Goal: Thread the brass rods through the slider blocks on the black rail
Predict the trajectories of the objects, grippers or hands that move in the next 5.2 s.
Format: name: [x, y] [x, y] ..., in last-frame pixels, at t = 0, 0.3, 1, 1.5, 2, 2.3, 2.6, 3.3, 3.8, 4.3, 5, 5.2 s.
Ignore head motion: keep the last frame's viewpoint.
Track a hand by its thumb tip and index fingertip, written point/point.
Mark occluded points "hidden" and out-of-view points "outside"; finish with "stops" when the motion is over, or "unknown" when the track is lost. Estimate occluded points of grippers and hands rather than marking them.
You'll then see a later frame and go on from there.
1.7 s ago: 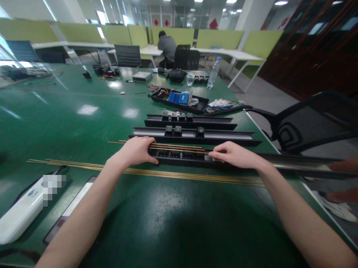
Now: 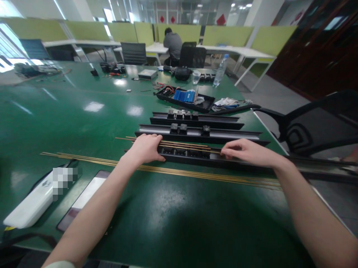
right hand: [222, 153]/[225, 160] [208, 151]/[212, 158] [208, 151]/[213, 158] [210, 151]/[214, 159] [212, 153]/[215, 160] [212, 154]/[215, 160] [214, 153]/[217, 160] [217, 154]/[222, 161] [223, 154]/[228, 162] [228, 157]/[236, 164] [236, 158]/[237, 163] [236, 156]/[234, 160]

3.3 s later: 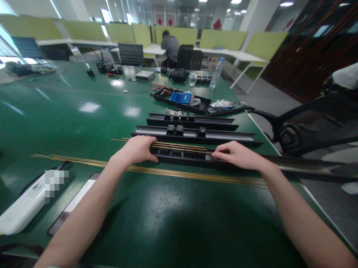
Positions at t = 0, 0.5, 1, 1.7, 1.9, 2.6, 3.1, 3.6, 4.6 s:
right hand: [212, 154]/[217, 162] [218, 155]/[223, 163] [223, 157]/[231, 165] [231, 159]/[231, 164] [230, 156]/[228, 160] [204, 150]/[209, 160] [206, 153]/[211, 161] [210, 153]/[215, 162] [221, 156]/[229, 164]

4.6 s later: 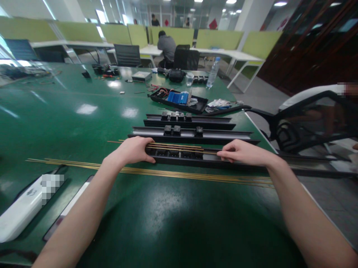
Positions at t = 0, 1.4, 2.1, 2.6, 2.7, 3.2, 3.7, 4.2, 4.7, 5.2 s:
left hand: [156, 161]/[154, 145] [156, 160]/[154, 144] [156, 161]/[154, 145] [156, 160]/[154, 144] [156, 161]/[154, 144] [156, 161]/[154, 144] [156, 160]/[154, 144] [155, 161]/[154, 144] [165, 163]/[162, 144] [165, 162]/[159, 147]
right hand: [217, 156]/[226, 164] [199, 151]/[204, 160] [205, 153]/[212, 162] [212, 154]/[219, 163] [213, 155]/[220, 163] [218, 156]/[225, 163] [223, 157]/[230, 163] [222, 154]/[226, 160] [202, 152]/[206, 159] [200, 152]/[205, 159]

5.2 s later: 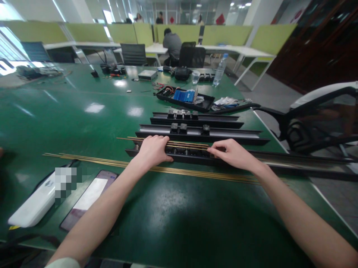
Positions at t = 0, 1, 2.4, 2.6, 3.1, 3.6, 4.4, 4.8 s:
left hand: [172, 159]/[166, 144] [167, 158]/[162, 142] [165, 157]/[158, 143] stops
right hand: [208, 150]/[212, 157] [218, 152]/[227, 161] [231, 156]/[241, 165] [231, 156]/[241, 165] [232, 155]/[243, 164] [232, 150]/[236, 156] [207, 148]/[216, 159] [212, 149]/[225, 161]

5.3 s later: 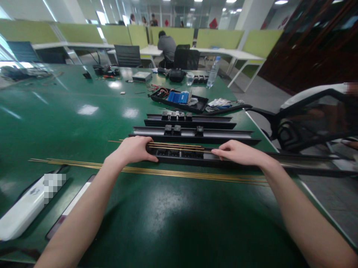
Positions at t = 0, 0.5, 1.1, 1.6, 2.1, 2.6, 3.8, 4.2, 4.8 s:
left hand: [159, 159]/[151, 146] [159, 159]/[152, 145] [158, 159]/[151, 146] [161, 160]/[161, 137] [161, 159]/[159, 143] [160, 158]/[158, 145] [157, 149]/[155, 150] stops
right hand: [211, 151]/[223, 163] [213, 153]/[223, 162] [214, 154]/[224, 162] [214, 152]/[225, 161] [214, 151]/[229, 159] [214, 152]/[230, 160] [216, 152]/[230, 161] [215, 152]/[228, 162] [206, 152]/[211, 160]

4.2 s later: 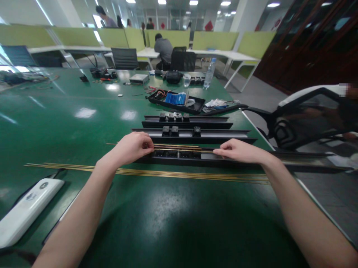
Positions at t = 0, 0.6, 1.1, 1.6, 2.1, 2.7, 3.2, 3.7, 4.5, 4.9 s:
left hand: [154, 148]/[151, 151] [155, 148]/[151, 151] [154, 150]/[152, 151] [154, 150]/[152, 150] [154, 151]/[152, 149] [153, 151]/[152, 149] [153, 150]/[152, 149] [152, 150]/[152, 151] [152, 150]/[151, 151] [157, 143]/[156, 145]
right hand: [212, 151]/[225, 161] [203, 152]/[209, 160] [204, 152]/[211, 160] [204, 152]/[211, 160] [206, 152]/[214, 160] [207, 152]/[216, 160] stops

